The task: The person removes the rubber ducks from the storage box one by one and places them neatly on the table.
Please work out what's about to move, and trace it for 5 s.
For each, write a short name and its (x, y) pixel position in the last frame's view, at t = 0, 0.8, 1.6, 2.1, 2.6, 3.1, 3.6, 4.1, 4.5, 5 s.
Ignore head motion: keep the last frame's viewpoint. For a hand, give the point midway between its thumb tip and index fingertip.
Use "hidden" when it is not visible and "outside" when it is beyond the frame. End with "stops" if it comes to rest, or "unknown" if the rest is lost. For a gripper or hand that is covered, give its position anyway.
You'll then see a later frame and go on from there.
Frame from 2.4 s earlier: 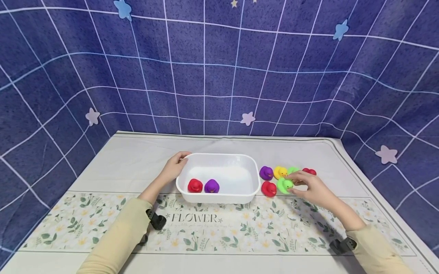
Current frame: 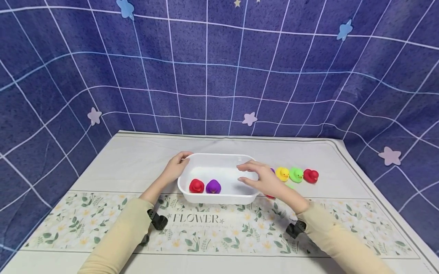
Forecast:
purple rubber duck: (213, 187) (213, 187) (213, 187) (213, 187) (213, 187) (215, 185) (223, 181) (246, 173) (265, 173) (285, 177)
right hand: (233, 174) (211, 179) (206, 187) (207, 187) (207, 186) (209, 185) (218, 181) (241, 172) (260, 173) (283, 177)

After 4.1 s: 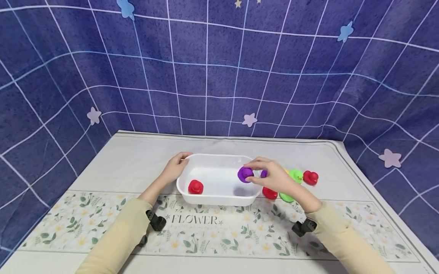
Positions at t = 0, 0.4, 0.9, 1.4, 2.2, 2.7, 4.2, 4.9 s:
purple rubber duck: (246, 174) (264, 175) (285, 179) (300, 183) (303, 192) stops
right hand: (241, 174) (259, 175) (282, 178) (297, 183) (299, 192) (296, 182) (230, 170) (204, 178)

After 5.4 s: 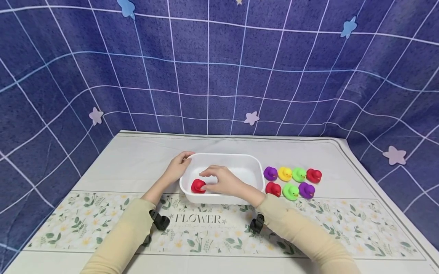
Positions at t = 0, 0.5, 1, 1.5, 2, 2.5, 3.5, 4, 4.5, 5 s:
red rubber duck: (198, 186) (198, 186) (201, 187) (201, 187) (208, 180) (236, 170) (270, 172) (288, 177) (306, 179) (318, 179)
right hand: (196, 182) (194, 186) (197, 188) (196, 186) (203, 180) (230, 170) (267, 172) (285, 177) (303, 178) (316, 179)

